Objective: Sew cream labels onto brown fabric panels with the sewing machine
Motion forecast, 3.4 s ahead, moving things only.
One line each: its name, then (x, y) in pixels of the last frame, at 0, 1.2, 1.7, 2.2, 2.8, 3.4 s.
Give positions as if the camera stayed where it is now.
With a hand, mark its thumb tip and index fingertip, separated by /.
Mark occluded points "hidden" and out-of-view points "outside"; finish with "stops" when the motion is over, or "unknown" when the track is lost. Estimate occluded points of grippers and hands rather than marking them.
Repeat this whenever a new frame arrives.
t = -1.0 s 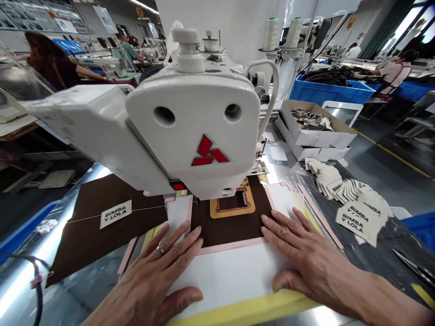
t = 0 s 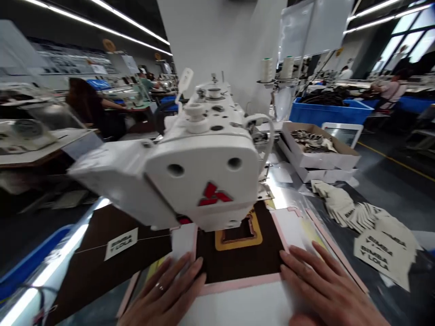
brown fabric panel: (238, 256) (229, 256) (234, 255) (234, 253) (232, 260) (237, 261)
right hand: (284, 318)/(278, 269) (283, 313)/(279, 268) (285, 309)/(281, 263) (283, 304)/(282, 268) (285, 301)/(279, 272) (290, 302)/(280, 273)

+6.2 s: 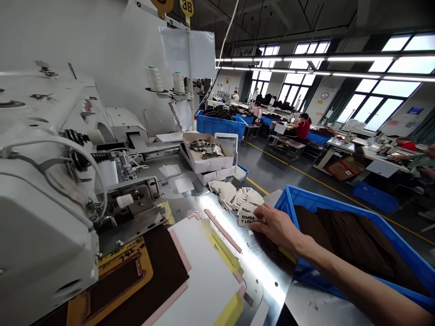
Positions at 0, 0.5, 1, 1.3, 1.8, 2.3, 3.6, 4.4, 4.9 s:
cream BIMBA Y LOLA label: (247, 219) (245, 215) (162, 253) (115, 289) (101, 300) hidden (134, 262) (117, 293) (112, 291)
brown fabric panel: (136, 294) (136, 294) (136, 319) (131, 323) (135, 320) outside (132, 322) (139, 318) (145, 317)
right hand: (253, 223)/(257, 221) (253, 211)/(261, 214) (185, 247)/(192, 253) (126, 279)/(141, 279) (121, 291)/(135, 283) unknown

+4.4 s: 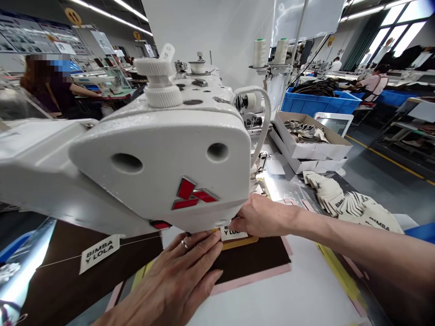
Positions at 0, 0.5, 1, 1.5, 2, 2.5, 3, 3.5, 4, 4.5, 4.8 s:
cream BIMBA Y LOLA label: (234, 230) (235, 228) (233, 228) (230, 231) (228, 232) (227, 232) (227, 233) (226, 232) (227, 234) (226, 225) (227, 224)
brown fabric panel: (241, 255) (243, 256) (239, 257) (238, 258) (237, 259) (237, 260) (236, 259) (235, 260) (236, 261) (233, 245) (233, 240)
left hand: (214, 267)/(224, 244) (222, 274)/(225, 239) (223, 275)/(224, 238) (211, 270)/(219, 242) (206, 268)/(216, 244) (205, 267)/(217, 244) (203, 264)/(217, 247) (205, 263)/(218, 247) (203, 262)/(218, 247) (199, 261)/(213, 245) (198, 265)/(210, 249)
right hand: (231, 225)/(232, 225) (250, 235)/(245, 233) (245, 244)/(239, 239) (233, 231)/(236, 234) (230, 232)/(232, 234) (229, 231)/(232, 234) (230, 231)/(231, 233) (232, 231)/(235, 234) (231, 232)/(234, 234) (231, 219)/(235, 225) (229, 215)/(234, 220)

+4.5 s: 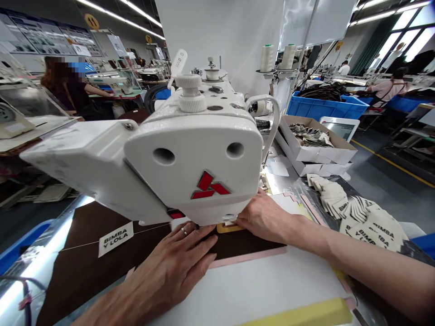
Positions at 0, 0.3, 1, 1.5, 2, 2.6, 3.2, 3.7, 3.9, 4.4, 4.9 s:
cream BIMBA Y LOLA label: (230, 222) (231, 221) (234, 218) (220, 228) (221, 229) (217, 229) (215, 231) (216, 230) (216, 230) (216, 230) (223, 222)
brown fabric panel: (237, 242) (236, 237) (232, 240) (228, 256) (220, 255) (218, 255) (224, 254) (224, 254) (224, 253) (225, 254) (226, 239)
left hand: (205, 254)/(218, 239) (204, 257)/(215, 243) (200, 265)/(210, 253) (211, 260)/(220, 240) (212, 260)/(221, 234) (207, 265)/(224, 236) (208, 259)/(226, 233) (207, 258)/(224, 235) (208, 259)/(226, 235) (209, 258)/(227, 235) (209, 244)/(223, 222)
right hand: (235, 216)/(239, 222) (234, 212)/(238, 217) (252, 220)/(247, 220) (242, 250)/(235, 237) (227, 262)/(229, 240) (222, 263)/(229, 235) (262, 274)/(256, 254) (257, 272)/(255, 256) (257, 272)/(255, 257) (255, 274)/(255, 259) (255, 255)/(252, 240)

